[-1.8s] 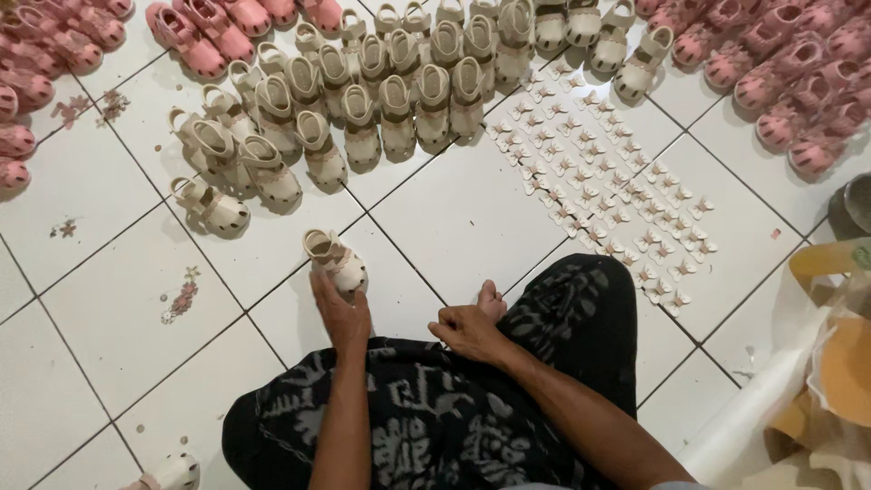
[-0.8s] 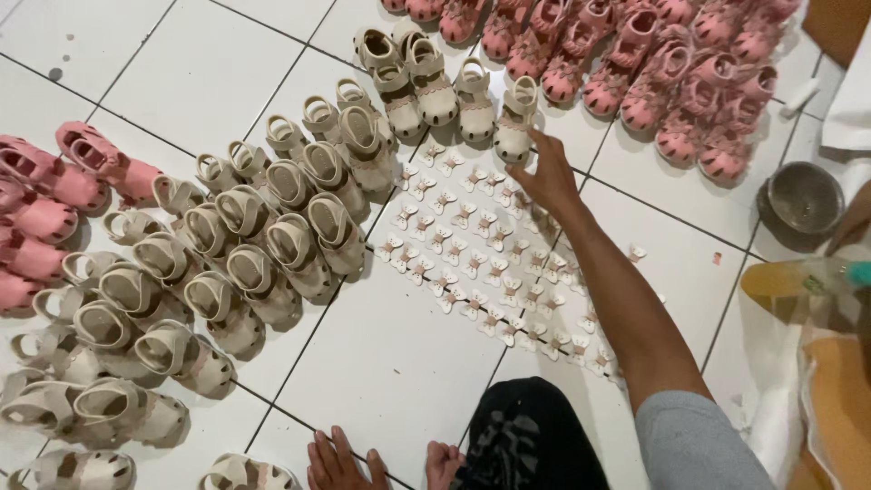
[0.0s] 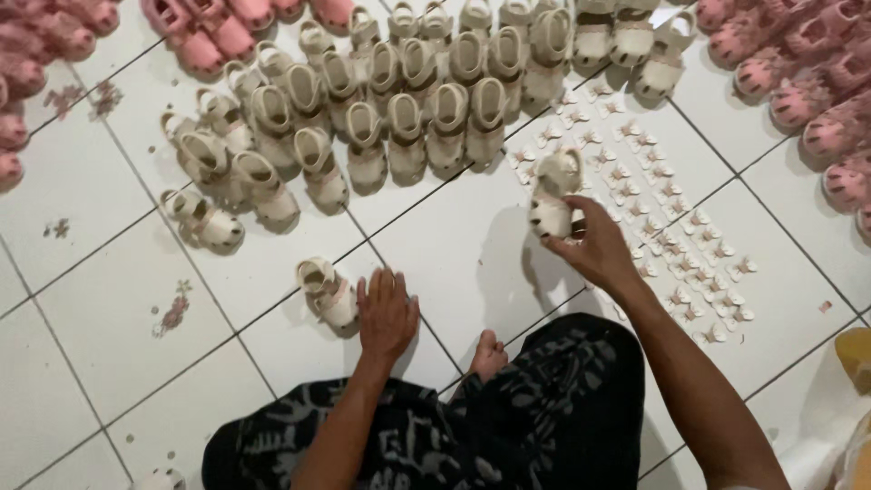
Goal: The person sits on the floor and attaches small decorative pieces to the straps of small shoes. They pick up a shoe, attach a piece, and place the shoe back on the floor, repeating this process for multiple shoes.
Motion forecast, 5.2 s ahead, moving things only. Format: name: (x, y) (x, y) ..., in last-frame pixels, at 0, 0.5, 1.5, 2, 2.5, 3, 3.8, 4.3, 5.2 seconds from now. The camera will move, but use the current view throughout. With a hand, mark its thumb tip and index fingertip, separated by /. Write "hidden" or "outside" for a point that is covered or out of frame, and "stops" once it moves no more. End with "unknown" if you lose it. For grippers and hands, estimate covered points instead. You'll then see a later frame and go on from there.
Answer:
cream toddler sandal: (554, 195) (395, 296) (404, 307) stops
small pink and cream butterfly bow: hidden (712, 390) (701, 381) (711, 383) (722, 385) (468, 433) (429, 452) (415, 412) (404, 356)
left hand: (413, 300)/(395, 274) (356, 350)/(359, 354) (404, 349)/(382, 323) (420, 331)/(394, 297) (417, 359)/(395, 321) (469, 412)/(473, 404) (438, 437)/(435, 424) (425, 392)/(420, 370) (387, 341)/(378, 322)
right hand: (545, 244)/(568, 202) (421, 332)/(419, 295) (695, 365)/(720, 367) (698, 361)/(726, 354) (719, 381)/(735, 363) (496, 394)/(495, 366) (452, 415)/(449, 406) (444, 390)/(443, 377) (438, 336)/(437, 327)

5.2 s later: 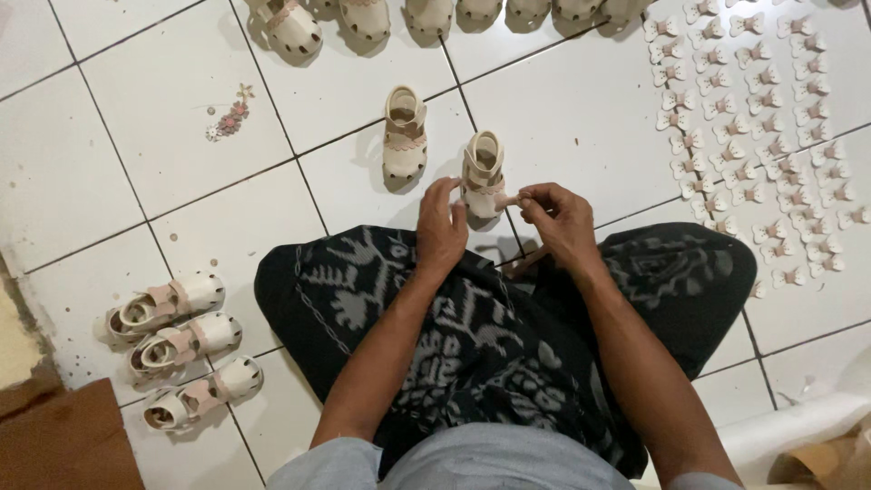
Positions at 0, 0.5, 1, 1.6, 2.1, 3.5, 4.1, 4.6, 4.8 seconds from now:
cream toddler sandal: (483, 174) (483, 174) (483, 174) (483, 174) (484, 176) (479, 266) (483, 265) (491, 251) (487, 249)
small pink and cream butterfly bow: (501, 201) (486, 186) (487, 182) (485, 178) (487, 182) (494, 271) (491, 268) (498, 255) (497, 244)
left hand: (462, 198)/(456, 176) (477, 185)/(474, 184) (474, 182)/(470, 176) (474, 179)/(469, 174) (458, 180)/(459, 181) (455, 220)/(494, 229) (457, 219)/(493, 226) (458, 227)/(479, 210) (450, 219)/(480, 211)
right hand: (525, 200)/(523, 192) (499, 188)/(502, 182) (500, 183)/(505, 178) (501, 180)/(504, 175) (494, 204)/(514, 191) (516, 294)/(509, 276) (503, 283)/(503, 271) (504, 267)/(539, 220) (508, 270)/(542, 223)

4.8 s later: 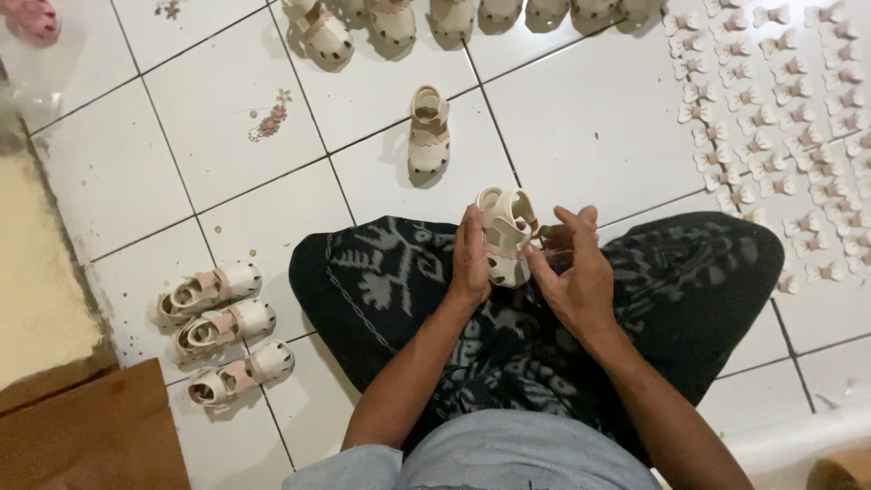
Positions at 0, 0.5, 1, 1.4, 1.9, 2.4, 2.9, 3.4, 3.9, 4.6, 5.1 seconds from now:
cream toddler sandal: (429, 131) (428, 130) (472, 171) (471, 174) (470, 179) (395, 133) (154, 260) (160, 258) stops
cream toddler sandal: (505, 237) (536, 175) (545, 174) (547, 176) (535, 180) (395, 96) (201, 246) hidden hidden (202, 233) (202, 233)
left hand: (469, 208)/(499, 202) (456, 164)/(403, 138) (449, 193)/(449, 156) (450, 198)/(455, 159) (509, 195)/(512, 176) (409, 137)/(397, 131) (141, 245)/(158, 261) (167, 189)/(134, 191) (213, 202)/(171, 199) (372, 336)/(341, 318) (355, 286)/(327, 269)
right hand: (524, 254)/(558, 209) (536, 204)/(566, 142) (552, 204)/(571, 159) (557, 207)/(566, 160) (558, 206)/(553, 162) (542, 188)/(575, 141) (491, 206)/(515, 141) (490, 208)/(515, 141) (490, 214)/(510, 153) (805, 250)/(806, 236) (642, 319)/(619, 314)

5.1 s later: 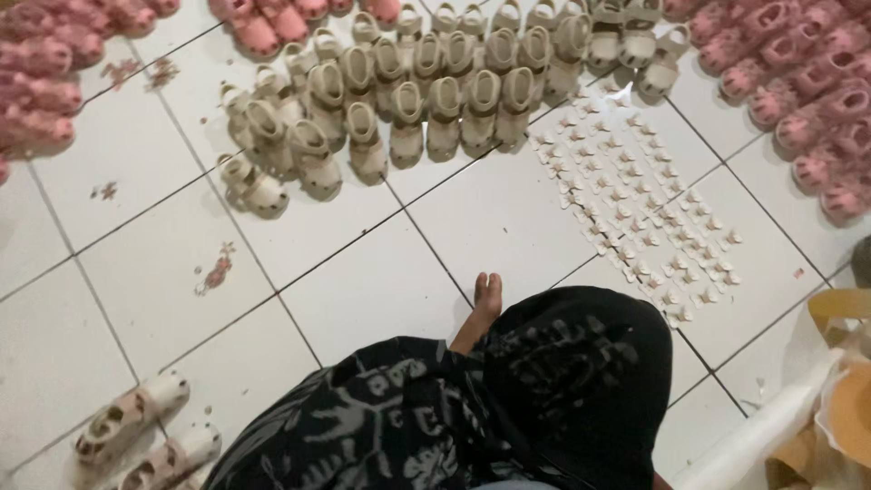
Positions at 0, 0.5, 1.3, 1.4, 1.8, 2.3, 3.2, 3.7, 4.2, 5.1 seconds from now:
left hand: (323, 413)/(292, 402) (281, 369)/(255, 361) unknown
right hand: (589, 373)/(570, 372) (591, 374)/(564, 368) (679, 321)/(630, 296) (681, 299)/(650, 272) (516, 295)/(523, 251) (427, 291)/(431, 257) (432, 305)/(452, 313) (409, 315)/(420, 266) (423, 297)/(431, 265) (652, 95)/(674, 62)

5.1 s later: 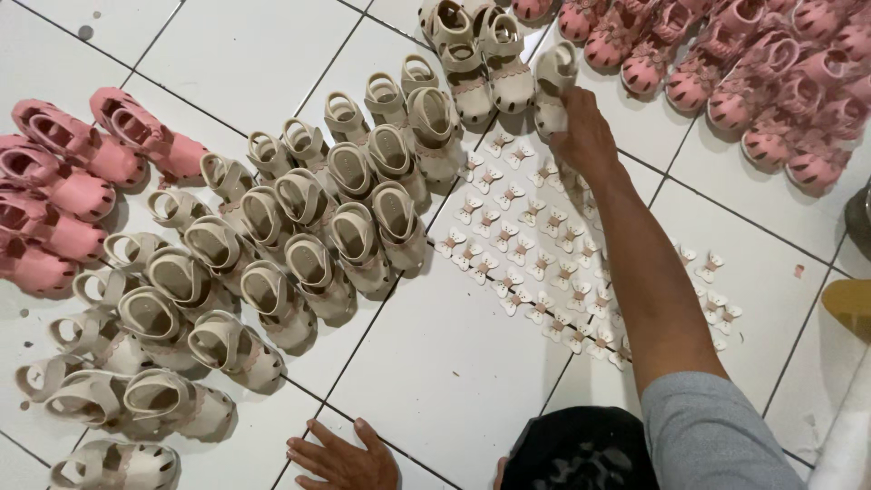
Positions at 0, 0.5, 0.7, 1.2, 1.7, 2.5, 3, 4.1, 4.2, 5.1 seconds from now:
cream toddler sandal: (553, 90) (451, 324) (378, 430) (367, 447) (367, 445) (368, 446) (375, 436) stops
small pink and cream butterfly bow: (729, 314) (729, 314) (729, 314) (729, 314) (733, 316) (742, 319) hidden outside outside (366, 473)
left hand: (356, 420)/(306, 425) (363, 423)/(311, 418) (363, 475)/(322, 444) outside/(354, 472) outside/(356, 470) outside/(360, 469) (406, 486)/(363, 467) outside outside (353, 487)/(351, 482)
right hand: (553, 134)/(562, 89) (470, 380)/(470, 329) (408, 488)/(394, 444) (650, 399)/(647, 381) (721, 319)/(738, 327) (737, 322)/(739, 322) unknown

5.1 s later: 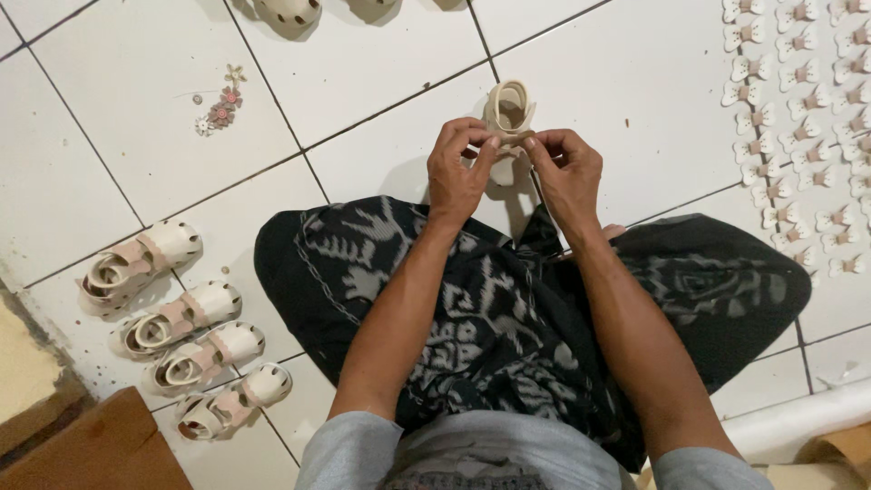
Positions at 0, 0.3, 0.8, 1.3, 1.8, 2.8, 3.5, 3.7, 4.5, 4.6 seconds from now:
cream toddler sandal: (508, 127) (508, 127) (508, 127) (505, 160) (523, 199) (572, 227) (533, 206) (554, 215) (468, 129) (478, 131)
small pink and cream butterfly bow: (512, 137) (512, 136) (510, 131) (511, 152) (550, 237) (648, 367) (558, 222) (581, 241) hidden hidden
left hand: (496, 139)/(492, 137) (496, 139)/(491, 137) (494, 136)/(489, 134) (461, 144)/(492, 143) (481, 144)/(545, 148) (532, 162)/(601, 174) (496, 166)/(564, 173) (508, 160)/(568, 166) (440, 112)/(441, 99) (473, 141)/(436, 105)
right hand: (528, 140)/(530, 140) (528, 139)/(531, 139) (527, 135)/(530, 136) (519, 194)/(538, 170) (560, 273)/(555, 209) (625, 300)/(614, 269) (625, 254)/(639, 207) (583, 269)/(600, 214) (549, 284)/(556, 281) (544, 285)/(552, 280)

